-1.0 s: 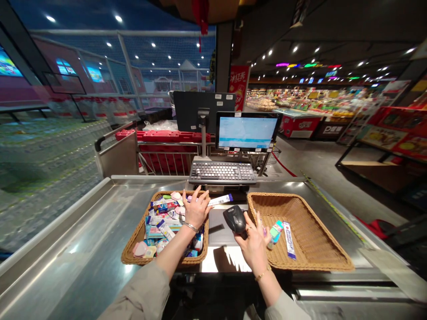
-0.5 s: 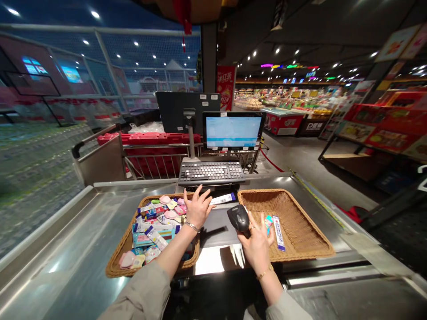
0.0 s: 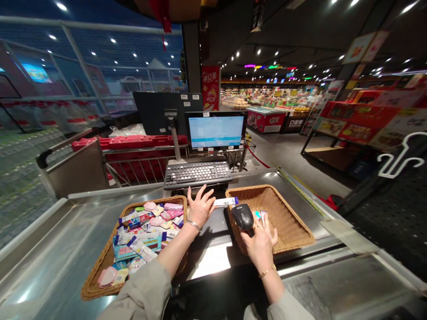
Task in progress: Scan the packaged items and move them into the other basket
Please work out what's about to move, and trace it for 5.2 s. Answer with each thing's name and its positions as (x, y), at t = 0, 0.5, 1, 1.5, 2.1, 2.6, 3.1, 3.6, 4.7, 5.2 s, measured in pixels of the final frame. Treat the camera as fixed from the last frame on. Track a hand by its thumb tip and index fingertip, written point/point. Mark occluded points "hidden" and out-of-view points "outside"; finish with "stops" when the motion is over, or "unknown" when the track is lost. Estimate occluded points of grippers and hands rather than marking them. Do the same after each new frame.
black handheld barcode scanner: (243, 218) (263, 214) (269, 214) (251, 212) (231, 213) (220, 215) (221, 214) (213, 214) (199, 220) (196, 223)
long white packet with blue ends: (225, 202) (239, 215) (268, 234) stops
pink flat packet: (173, 206) (173, 206) (173, 206) (173, 206) (173, 206) (173, 206) (173, 206) (171, 209) (175, 216) (177, 216)
left hand: (216, 205)/(217, 200) (233, 208)/(235, 205) (241, 207)/(250, 205) (228, 211)/(231, 205) (184, 213)/(184, 205) (173, 215)/(167, 210) (177, 217)/(168, 212) (174, 219)/(165, 214) (171, 227)/(167, 209) (173, 227)/(169, 209)
right hand: (244, 227)/(247, 217) (262, 224)/(264, 217) (269, 224)/(271, 217) (254, 223)/(254, 213) (234, 224)/(232, 215) (223, 226)/(222, 219) (223, 225)/(222, 219) (216, 225)/(214, 218) (203, 232)/(201, 224) (200, 234)/(198, 225)

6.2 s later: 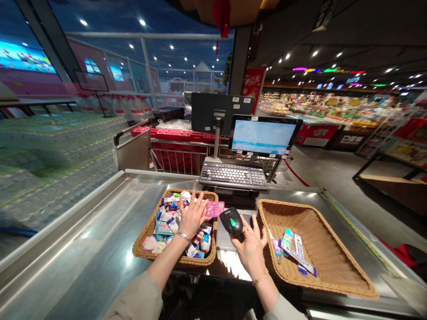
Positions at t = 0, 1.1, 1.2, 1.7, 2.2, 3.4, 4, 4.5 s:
black handheld barcode scanner: (232, 222) (254, 223) (257, 224) (271, 230) (291, 236) (323, 248) (287, 229) (255, 219)
pink flat packet: (214, 209) (233, 206) (236, 206) (251, 209) (271, 215) (285, 233) (283, 236) (281, 238)
left hand: (209, 217)/(208, 200) (228, 214)/(228, 196) unknown
right hand: (236, 236)/(233, 226) (256, 237)/(255, 229) (259, 238)/(258, 229) (274, 241)/(275, 231) (292, 245)/(294, 236) (324, 260)/(325, 254) (289, 240)/(291, 231) (257, 232)/(256, 224)

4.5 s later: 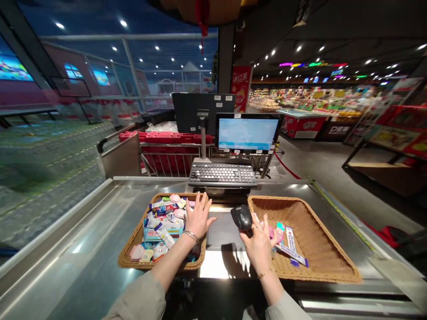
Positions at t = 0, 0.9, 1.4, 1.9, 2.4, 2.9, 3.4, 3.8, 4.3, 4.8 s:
black handheld barcode scanner: (242, 218) (224, 217) (227, 215) (227, 216) (223, 216) (221, 219) stops
pale pink and yellow packet: (180, 213) (180, 213) (180, 213) (180, 213) (192, 207) (202, 206) (205, 206) (207, 207) stops
right hand: (245, 231)/(244, 223) (228, 229)/(225, 222) (230, 227)/(228, 222) (230, 227)/(229, 221) (227, 227)/(225, 222) (226, 230)/(225, 223) (226, 233)/(224, 225) stops

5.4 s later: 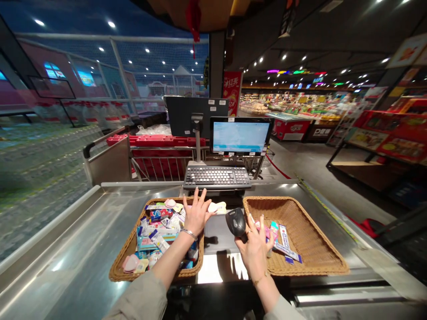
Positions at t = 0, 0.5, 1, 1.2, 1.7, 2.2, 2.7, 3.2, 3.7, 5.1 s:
black handheld barcode scanner: (236, 222) (251, 226) (263, 229) (268, 230) (284, 232) (296, 235) (284, 231) (256, 226) (230, 225) (211, 228)
pale pink and yellow packet: (218, 208) (231, 209) (242, 211) (246, 213) (255, 217) (261, 223) stops
left hand: (214, 211)/(212, 201) (227, 210)/(227, 201) (240, 213)/(240, 202) (245, 213)/(245, 203) (255, 216)/(257, 206) (263, 218)/(267, 208) (255, 217)/(257, 205) (229, 218)/(229, 206) (200, 221)/(201, 210) (159, 247)/(165, 236)
right hand: (242, 236)/(241, 223) (255, 239)/(256, 225) (267, 242)/(270, 229) (271, 242)/(276, 229) (286, 245)/(289, 233) (298, 247)/(301, 239) (285, 242)/(288, 232) (259, 236)/(260, 224) (235, 238)/(233, 229) (216, 241)/(214, 234)

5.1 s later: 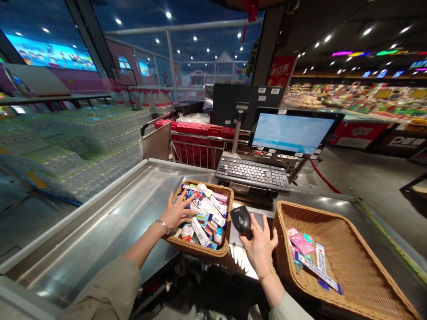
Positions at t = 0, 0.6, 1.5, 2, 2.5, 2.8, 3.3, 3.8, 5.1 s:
black handheld barcode scanner: (241, 220) (245, 221) (247, 221) (248, 221) (249, 221) (249, 221) (250, 221) (251, 223) (264, 227)
long white packet with blue ends: (199, 231) (206, 224) (212, 210) (223, 205) (232, 204) (237, 204) (239, 204) (241, 204) (253, 206)
left hand: (191, 221)/(197, 214) (198, 218)/(199, 214) (204, 210)/(205, 206) (213, 205)/(213, 200) (222, 203)/(222, 198) (226, 204)/(227, 198) (229, 203)/(229, 198) (232, 204)/(231, 199) (242, 206)/(242, 200)
right hand: (245, 233)/(243, 226) (248, 234)/(246, 226) (251, 233)/(250, 226) (252, 235)/(251, 226) (253, 235)/(251, 224) (254, 235)/(252, 226) (256, 235)/(253, 227) (257, 238)/(255, 226) (271, 244)/(269, 229)

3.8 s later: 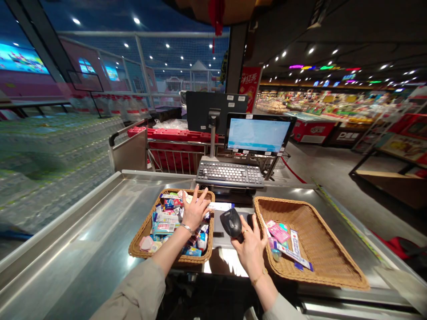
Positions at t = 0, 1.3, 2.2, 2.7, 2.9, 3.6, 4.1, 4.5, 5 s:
black handheld barcode scanner: (231, 223) (243, 225) (273, 232) (291, 234) (298, 237) (306, 241) (283, 229) (261, 223) (240, 220)
long white packet with blue ends: (220, 206) (231, 207) (259, 212) (269, 218) (272, 222) (270, 226) (270, 226) hidden hidden
left hand: (212, 208)/(211, 202) (222, 208)/(221, 202) (250, 210)/(249, 204) (262, 212)/(262, 207) (266, 214)/(267, 211) (272, 213)/(280, 208) (254, 209)/(257, 201) (235, 212)/(237, 201) (213, 217)/(215, 205)
right hand: (237, 237)/(234, 225) (250, 240)/(247, 226) (277, 244)/(281, 230) (290, 244)/(296, 234) (299, 248)/(304, 238) (308, 254)/(313, 244) (284, 239)/(289, 228) (266, 234)/(266, 224) (245, 233)/(242, 224)

